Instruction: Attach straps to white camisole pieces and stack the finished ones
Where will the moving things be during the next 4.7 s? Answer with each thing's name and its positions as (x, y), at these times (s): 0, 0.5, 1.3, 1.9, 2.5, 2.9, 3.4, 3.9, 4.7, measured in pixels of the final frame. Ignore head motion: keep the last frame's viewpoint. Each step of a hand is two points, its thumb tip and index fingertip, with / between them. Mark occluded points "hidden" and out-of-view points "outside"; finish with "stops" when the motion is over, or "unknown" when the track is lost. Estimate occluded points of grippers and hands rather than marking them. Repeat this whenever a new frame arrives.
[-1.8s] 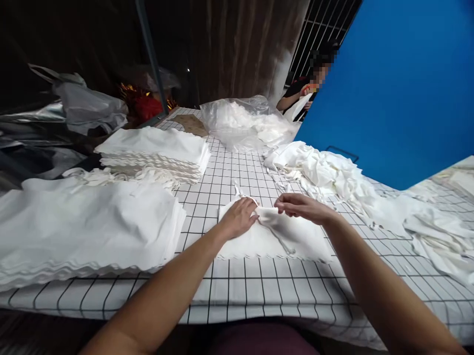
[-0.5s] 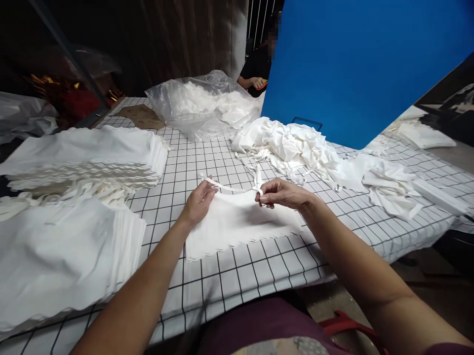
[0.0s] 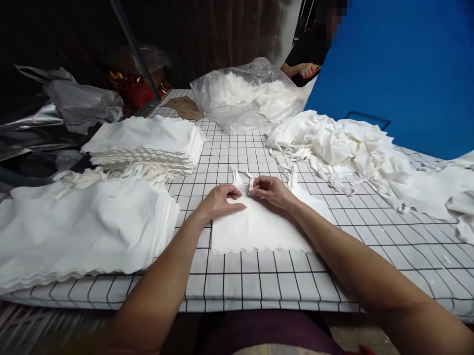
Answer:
left hand: (246, 208)/(242, 199) (248, 204)/(246, 204) (247, 204)/(245, 206) (248, 203)/(245, 207) (248, 205)/(243, 207) (248, 205)/(241, 208) (247, 185)/(242, 193) (248, 168)/(244, 169) (245, 174)/(241, 173)
right hand: (249, 191)/(254, 189) (252, 199)/(255, 195) (250, 201)/(254, 196) (246, 201)/(250, 195) (248, 191)/(246, 184) (246, 195)/(246, 189) (251, 205)/(249, 205) (251, 206)/(249, 205) (250, 204)/(250, 199)

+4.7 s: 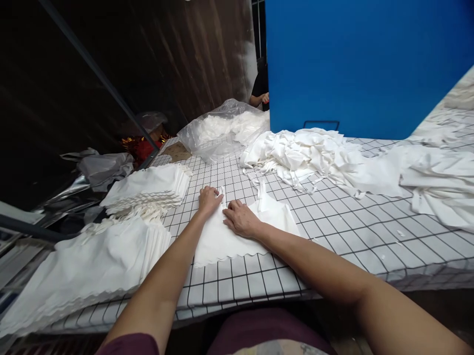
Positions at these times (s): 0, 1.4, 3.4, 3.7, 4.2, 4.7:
white camisole: (244, 235) (246, 230) (235, 235) stops
white camisole: hidden hidden (336, 225) (350, 236) outside (373, 240)
left hand: (222, 196)/(218, 197) (209, 211)/(211, 208) (307, 211)/(306, 211) (347, 220)/(335, 221) (357, 263)/(353, 262) (271, 210)/(265, 212)
right hand: (223, 221)/(225, 217) (283, 207)/(284, 207) outside (379, 272)/(380, 253) unknown

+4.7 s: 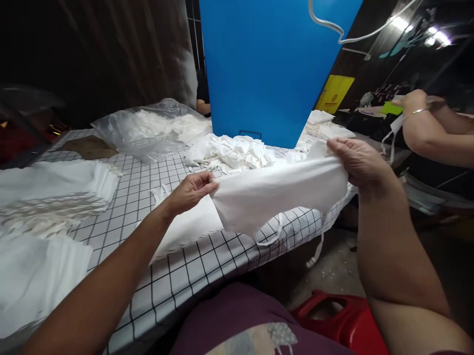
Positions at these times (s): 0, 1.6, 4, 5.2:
white camisole: (278, 192) (148, 134) (141, 238) (141, 238)
white camisole: (30, 281) (30, 281) outside outside
left hand: (219, 185)/(215, 190) (93, 133)/(78, 130) outside outside
right hand: (327, 139)/(325, 150) (219, 126)/(219, 124) (2, 258)/(15, 257) (25, 280)/(9, 262)

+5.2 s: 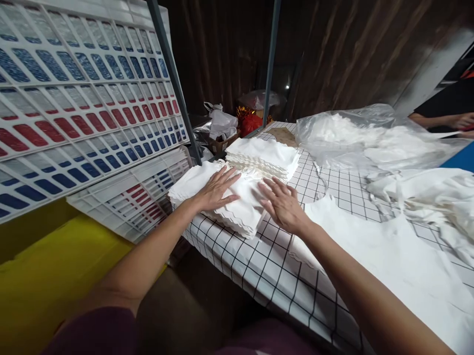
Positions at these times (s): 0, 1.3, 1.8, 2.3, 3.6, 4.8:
white camisole: (378, 258) (389, 243) (415, 252) (393, 267) (353, 255) (352, 250)
white camisole: (226, 195) (242, 193) stops
left hand: (242, 197)/(243, 174) (317, 210)/(311, 208) (325, 195)/(319, 197) (313, 228)/(306, 215) (465, 295)/(446, 268) (470, 297)/(460, 270)
right hand: (263, 203)/(259, 187) outside outside outside outside outside

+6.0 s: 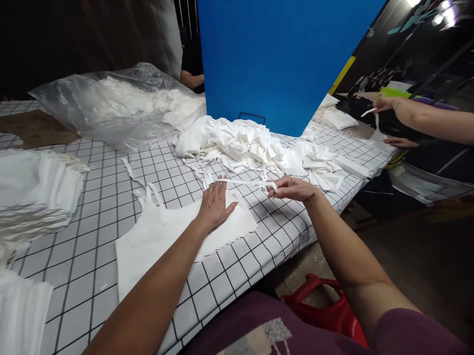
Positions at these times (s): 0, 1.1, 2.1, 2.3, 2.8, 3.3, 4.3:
white camisole: (181, 240) (200, 228) (202, 230) stops
left hand: (236, 201)/(228, 180) (214, 189)/(217, 191) (216, 206)/(210, 204) (216, 207)/(212, 206) stops
right hand: (273, 190)/(269, 194) (219, 185)/(223, 187) (216, 193)/(224, 196) (216, 194)/(226, 196) (219, 199)/(222, 196) stops

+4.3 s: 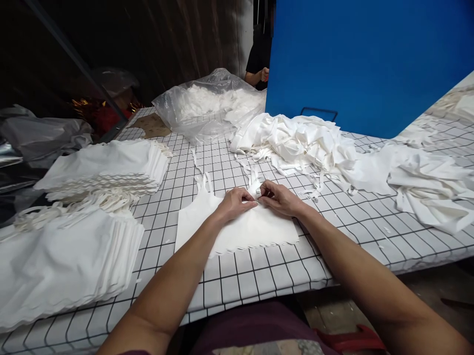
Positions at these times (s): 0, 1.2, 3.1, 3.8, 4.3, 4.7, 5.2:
white camisole: (238, 225) (233, 228) (225, 223) (231, 226) (225, 228) stops
left hand: (257, 203)/(254, 204) (258, 202)/(250, 206) (228, 217)/(233, 204) (210, 196)/(215, 194) (219, 204)/(222, 196) (214, 202)/(220, 194) (209, 203)/(215, 185)
right hand: (262, 199)/(264, 196) (253, 198)/(255, 190) (244, 219)/(245, 200) (197, 165)/(203, 168) (189, 147)/(188, 149) (205, 184)/(206, 185) (199, 202)/(214, 202)

